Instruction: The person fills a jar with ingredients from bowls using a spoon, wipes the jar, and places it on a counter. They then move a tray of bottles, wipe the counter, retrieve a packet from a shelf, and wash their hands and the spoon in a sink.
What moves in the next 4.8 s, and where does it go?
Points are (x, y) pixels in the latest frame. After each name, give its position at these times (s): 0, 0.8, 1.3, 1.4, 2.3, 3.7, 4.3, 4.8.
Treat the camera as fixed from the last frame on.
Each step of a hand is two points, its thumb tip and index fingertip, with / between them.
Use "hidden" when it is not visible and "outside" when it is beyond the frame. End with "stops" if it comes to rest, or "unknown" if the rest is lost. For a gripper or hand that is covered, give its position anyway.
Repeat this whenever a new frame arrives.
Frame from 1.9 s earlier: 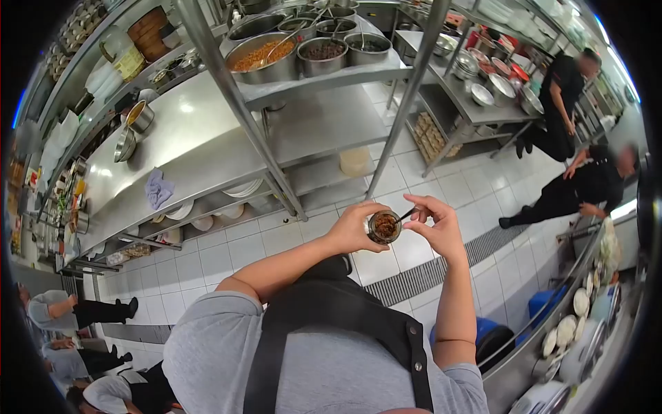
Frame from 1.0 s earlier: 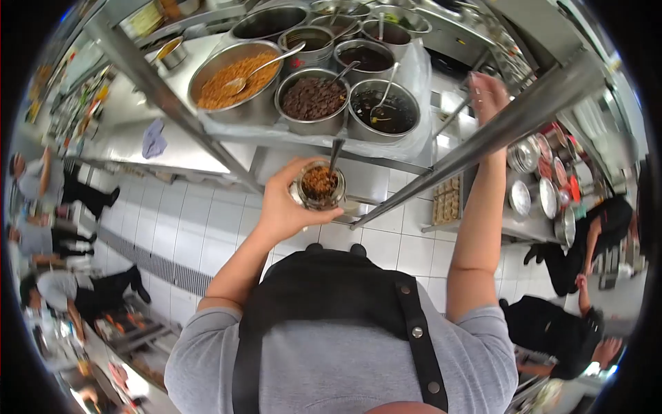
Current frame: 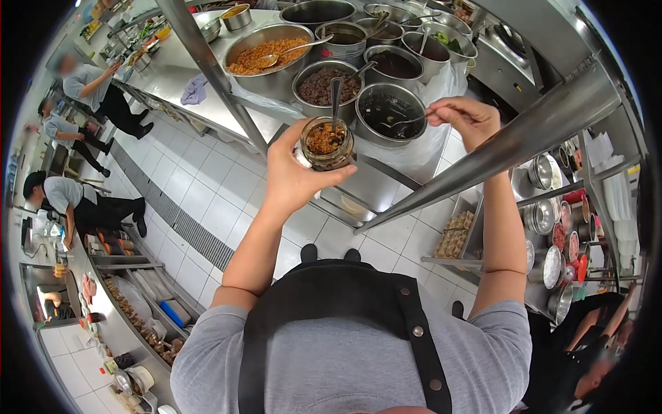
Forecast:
small glass jar: (326, 143) (336, 126) (340, 126) (340, 126) (350, 123) (347, 107) stops
small metal spoon: (335, 101) (353, 85) (357, 86) (358, 86) (369, 83) (365, 67) (363, 69) (365, 73)
long metal serving spoon: (408, 121) (415, 114) (419, 112) (419, 113) (426, 95) (397, 90) (408, 105) (421, 99)
left hand: (350, 167)/(331, 134) (355, 148)/(330, 110) (359, 148)/(333, 110) (359, 146)/(334, 108) (362, 146)/(331, 108) (361, 129)/(333, 96) stops
right hand: (439, 108)/(432, 104) (427, 94)/(421, 94) (437, 94)/(429, 95) (434, 95)/(426, 98) (459, 77)/(451, 77) (420, 85)/(414, 80) (423, 90)/(416, 94) (442, 85)/(435, 87)

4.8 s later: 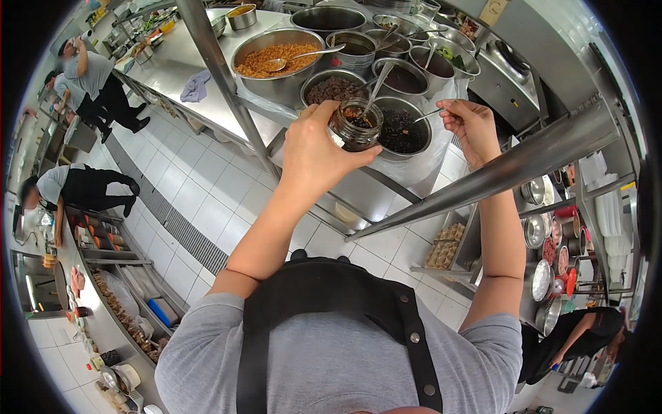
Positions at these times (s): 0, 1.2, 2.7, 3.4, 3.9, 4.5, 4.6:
long metal serving spoon: (426, 115) (380, 96) (423, 106) (381, 94) (405, 89) (412, 124) (413, 124)
right hand: (448, 103)/(441, 104) (442, 94)/(436, 84) (460, 89)/(451, 90) (439, 86)/(430, 81) (464, 70)/(454, 64) (427, 108)/(421, 112) (430, 108)/(424, 111)

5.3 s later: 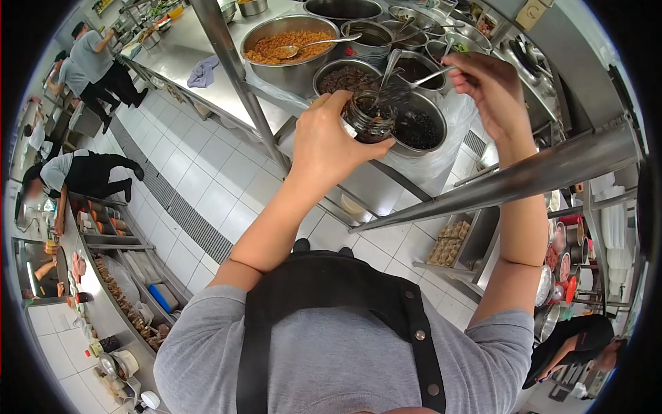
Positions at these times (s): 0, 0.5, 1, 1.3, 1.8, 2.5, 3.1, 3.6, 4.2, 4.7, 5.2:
small glass jar: (370, 116) (367, 117) (368, 119) (369, 124) (324, 172) (153, 223) (101, 213) (76, 210) (75, 272) (82, 288) (81, 288)
small metal spoon: (390, 69) (384, 71) (383, 77) (385, 82) (342, 128) (122, 219) (79, 217) (59, 209) (62, 269) (68, 284) (76, 282)
long metal serving spoon: (420, 82) (405, 85) (431, 89) (422, 126) (411, 126) hidden hidden hidden hidden hidden hidden
left hand: (383, 140)/(354, 101) (383, 139)/(352, 100) (383, 141)/(353, 102) (385, 146)/(357, 107) (343, 195)/(323, 153) (161, 235)/(143, 213) (105, 214)/(93, 210) (79, 207)/(70, 212) (76, 267)/(72, 274) (80, 281)/(79, 292) (80, 269)/(83, 274)
right hand: (457, 58)/(446, 59) (463, 82)/(456, 74) (480, 83)/(472, 75) (445, 103)/(441, 102) (542, 197)/(536, 182) (123, 214)/(124, 214) (82, 211)/(81, 210) (61, 200)/(60, 202) (62, 265)/(62, 266) (67, 282)/(67, 284) (72, 274)/(73, 277)

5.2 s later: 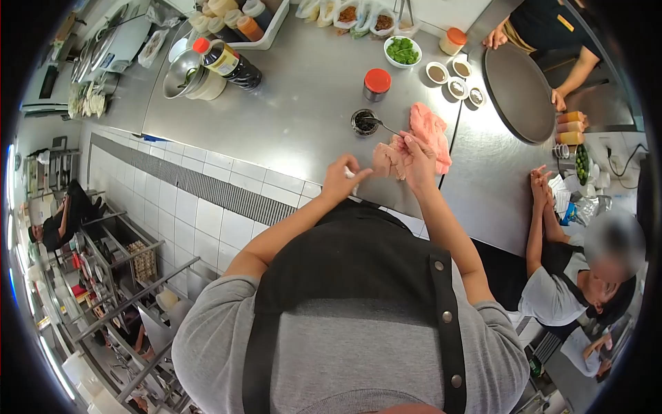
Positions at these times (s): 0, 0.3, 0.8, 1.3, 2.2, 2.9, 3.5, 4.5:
small metal spoon: (385, 126) (386, 125) (386, 130) (378, 152) (357, 160) (365, 166) stops
white paper napkin: hidden (368, 180) (361, 173) (355, 148) (346, 155) stops
small crumpled tissue wad: (349, 173) (347, 179) (345, 190) (345, 190) (345, 189) (342, 178) (340, 170) (340, 170)
bright pink cloth: (430, 135) (430, 135) (430, 135) (430, 135) (430, 135) (427, 131) (382, 111) (381, 128)
left hand: (369, 172)/(354, 166) (382, 187)/(374, 179) (358, 179)/(362, 167) (346, 145)/(346, 139) (341, 192)/(345, 185) (334, 159)/(330, 149) (362, 139)/(366, 110) (364, 132)/(370, 107)
right hand: (408, 139)/(402, 132) (405, 137)/(399, 131) (402, 141)/(396, 136) (396, 166)/(390, 161) (374, 179)/(367, 167) (426, 147)/(436, 137) (374, 106)/(377, 89) (381, 116)/(384, 103)

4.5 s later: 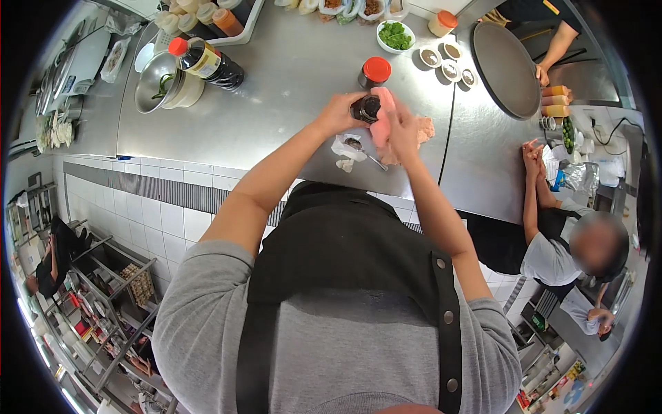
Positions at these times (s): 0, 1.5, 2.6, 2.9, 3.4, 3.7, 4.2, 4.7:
small glass jar: (366, 109) (390, 115) (388, 117) (399, 127) (472, 172) (471, 160) (477, 166) (474, 161)
bright pink cloth: (382, 117) (403, 124) (426, 104) stops
left hand: (369, 125)/(372, 98) (394, 133)/(397, 102) (397, 140)/(394, 104) (402, 150)/(412, 118) (469, 192)/(479, 167) (477, 177)/(474, 152) (482, 185)/(484, 152) (478, 183)/(481, 150)
right hand: (388, 108)/(389, 94) (421, 101)/(395, 90) (439, 97)/(436, 96) (449, 133)/(440, 131) (472, 230)/(464, 228) (469, 263)/(463, 262) (469, 265)/(461, 265) (478, 226)/(482, 222)

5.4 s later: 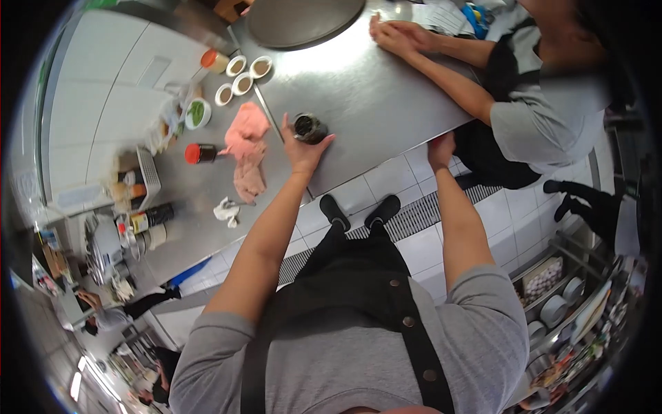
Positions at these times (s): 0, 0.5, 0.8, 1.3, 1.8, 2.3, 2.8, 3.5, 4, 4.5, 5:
small glass jar: (309, 128) (303, 130) (302, 137) (299, 137) (297, 135) (293, 137) (286, 145) (389, 207) (441, 152) hidden hidden
red jar lid: (437, 140) (313, 139) (290, 132) (298, 130) (290, 132) (288, 130) (288, 139) (396, 209) (440, 149) hidden hidden
dark-filled jar with red lid: (201, 153) (201, 153) (201, 153) (201, 153) (201, 153) (201, 153) (201, 153) (206, 161) (405, 219) (406, 211) (440, 133)
left hand: (332, 136)/(286, 115) (322, 136)/(287, 118) (317, 139)/(292, 119) (314, 140)/(292, 121) (311, 145)/(297, 121) (307, 143)/(295, 120) (201, 158)/(178, 161) (222, 160)/(205, 155) (419, 237)/(417, 211) (423, 225)/(417, 204) (459, 144)/(443, 128)
right hand: (430, 137)/(439, 129) (313, 153)/(311, 123) (298, 138)/(285, 123) (295, 123)/(308, 114) (289, 148)/(296, 119) (284, 138)/(294, 123) (282, 157)/(285, 122) (379, 212)/(403, 193) (433, 159)/(445, 141) (422, 112)/(426, 97) (458, 256)/(468, 243)

